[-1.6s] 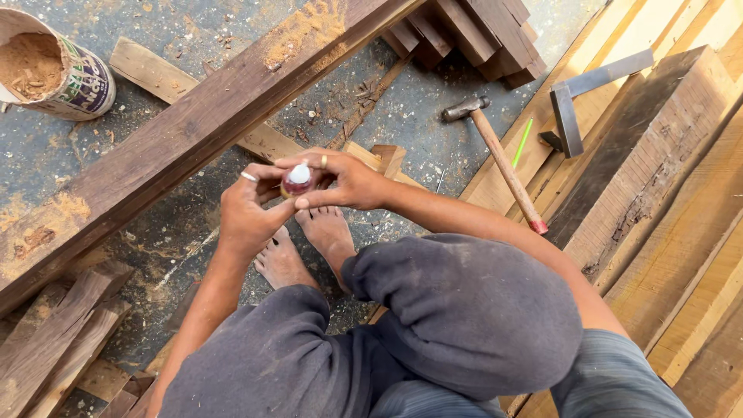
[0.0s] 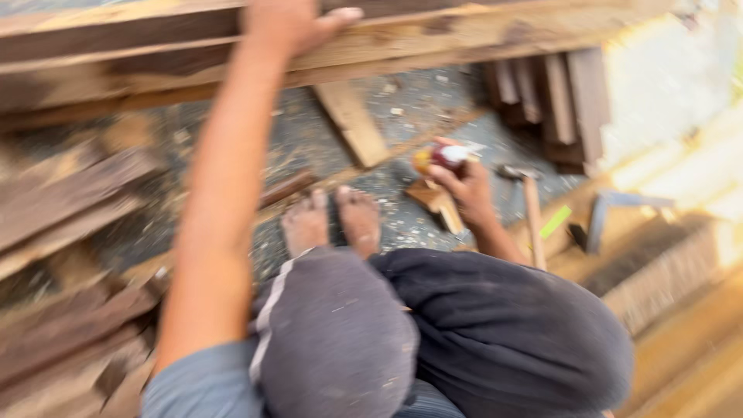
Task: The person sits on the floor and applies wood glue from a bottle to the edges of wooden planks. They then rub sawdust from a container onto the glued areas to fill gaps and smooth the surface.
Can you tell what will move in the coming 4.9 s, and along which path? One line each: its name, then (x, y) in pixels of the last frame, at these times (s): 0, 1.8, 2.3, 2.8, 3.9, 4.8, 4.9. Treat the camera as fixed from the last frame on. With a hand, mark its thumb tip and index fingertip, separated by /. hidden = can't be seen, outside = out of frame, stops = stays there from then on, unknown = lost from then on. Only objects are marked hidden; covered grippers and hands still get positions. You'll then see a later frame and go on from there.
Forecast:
small red glue bottle with white nozzle: (443, 157) (445, 167) (450, 160) (454, 160) (461, 114) (250, 137) (250, 137)
long dark and pale wooden plank: (313, 29) hidden (256, 42) (321, 21) (280, 44) (247, 57) (247, 57)
right hand: (434, 171)/(439, 144) (429, 178)/(440, 154) (433, 173)/(442, 149) (449, 167)/(457, 143) (456, 133)/(461, 103) (298, 149)/(292, 116) (329, 113)/(336, 71)

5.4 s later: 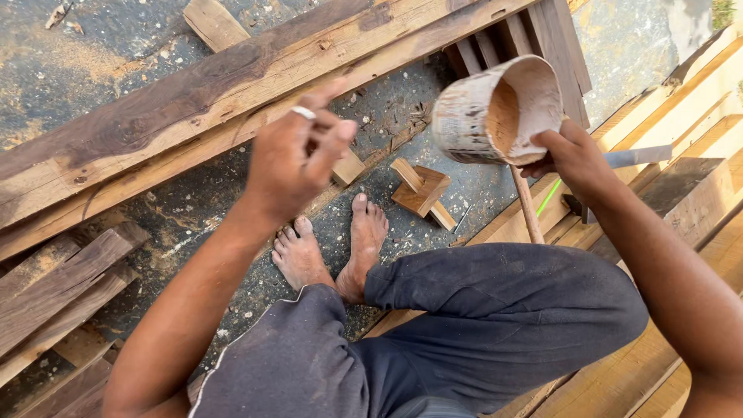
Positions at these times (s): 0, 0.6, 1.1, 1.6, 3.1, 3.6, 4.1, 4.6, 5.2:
small red glue bottle with white nozzle: (252, 184) (252, 184) (253, 195) (263, 195) (301, 175) (312, 171) (328, 164) (376, 108) (498, 21)
white plastic tub of sawdust: (497, 113) (459, 137) (465, 145) stops
left hand: (340, 130)/(333, 92) (243, 214)/(222, 194) (273, 208)/(248, 181) (280, 197)/(262, 179) (310, 190)/(296, 168) (321, 186)/(307, 163) (333, 183)/(318, 159) (378, 133)/(364, 102) (488, 42)/(479, 13)
right hand: (534, 134)/(528, 139) (483, 132)/(485, 124) (471, 147)/(477, 143) (470, 150)/(471, 149) (479, 34)/(484, 36) (480, 22)/(485, 39) (477, 33)/(477, 53) (532, 68)/(534, 66) (517, 111)/(512, 118)

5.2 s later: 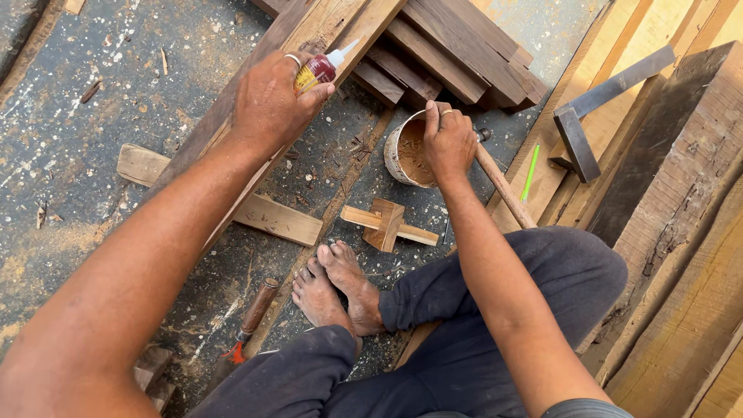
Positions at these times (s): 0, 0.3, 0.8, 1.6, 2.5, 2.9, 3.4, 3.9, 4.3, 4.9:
small red glue bottle with white nozzle: (319, 70) (321, 61) (320, 61) (326, 54) (324, 61) (322, 58) (323, 53) (321, 51) (286, 69) (121, 185)
left hand: (329, 88)/(307, 64) (333, 74)/(305, 54) (334, 75)/(306, 56) (339, 68)/(314, 54) (331, 75)/(312, 63) (329, 72)/(308, 59) (340, 60)/(313, 43) (340, 57)/(313, 42) (302, 84)/(281, 62) (147, 192)/(120, 179)
right hand: (429, 102)/(435, 105) (427, 100)/(431, 103) (426, 99)/(429, 105) (424, 104)/(427, 110) (423, 103)/(426, 110) (423, 102)/(427, 109) (423, 101)/(427, 108) (424, 99)/(428, 107) (425, 94)/(430, 96) (376, 165)/(384, 159)

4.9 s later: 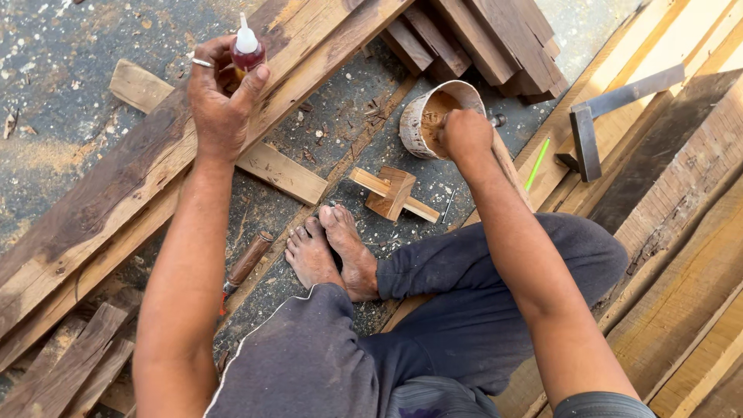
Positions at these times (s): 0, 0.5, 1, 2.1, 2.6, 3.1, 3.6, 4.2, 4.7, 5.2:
small red glue bottle with white nozzle: (246, 53) (220, 55) (226, 60) (233, 62) (233, 63) (234, 64) (233, 65) (232, 60) (237, 62) (237, 63)
left hand: (269, 69)/(244, 48) (239, 71)/(217, 52) (244, 75)/(221, 56) (250, 76)/(229, 61) (250, 77)/(230, 61) (250, 78)/(229, 60) (249, 78)/(229, 62) (250, 75)/(226, 58) stops
right hand: (440, 130)/(449, 127) (441, 127)/(446, 122) (429, 8)/(432, 9) outside outside outside (427, 7)/(427, 12) (439, 130)/(444, 124) (445, 89)/(451, 90) outside

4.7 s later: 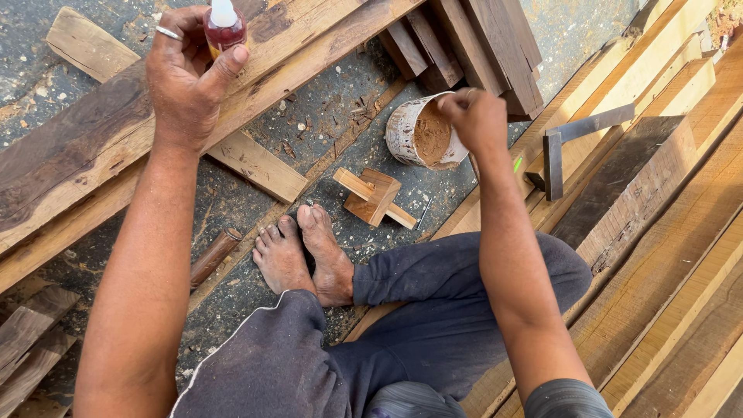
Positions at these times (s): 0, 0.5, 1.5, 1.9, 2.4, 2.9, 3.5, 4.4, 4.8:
small red glue bottle with white nozzle: (225, 30) (225, 31) (224, 30) (230, 31) (232, 33) (233, 33) (236, 34) (237, 38) (238, 42)
left hand: (244, 52)/(215, 26) (247, 52)/(218, 22) (244, 51)/(215, 19) (249, 51)/(222, 22) (250, 49)/(223, 18) (252, 50)/(224, 21) (253, 54)/(227, 22) (253, 56)/(230, 29) (255, 59)/(231, 30)
right hand: (441, 100)/(445, 102) outside outside (485, 31)/(484, 36) (421, 147)/(435, 143) (422, 142)/(421, 139) outside outside outside

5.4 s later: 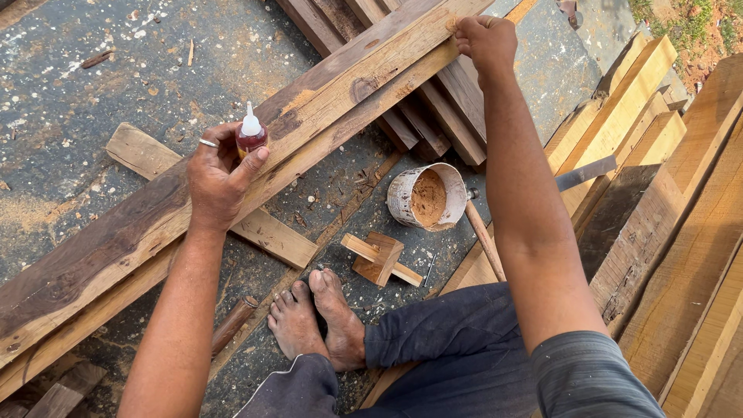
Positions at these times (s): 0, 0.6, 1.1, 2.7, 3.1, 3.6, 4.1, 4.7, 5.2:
small red glue bottle with white nozzle: (251, 137) (250, 137) (252, 138) (290, 146) (269, 158) (269, 150) (269, 146) (376, 52) (440, 34)
left hand: (265, 150)/(245, 130) (265, 150)/(245, 131) (267, 150)/(247, 131) (305, 161)/(284, 134) (284, 171)/(264, 149) (283, 163)/(264, 143) (283, 158)/(263, 137) (387, 75)/(365, 49) (448, 49)/(437, 22)
right hand: (461, 22)/(459, 25) (463, 29)/(464, 24) (456, 20)/(463, 24) (511, 32)/(508, 45) (456, 32)/(483, 43) (477, 29)/(486, 38) (476, 75)/(489, 77) (485, 91)/(495, 87) (481, 94)/(490, 91)

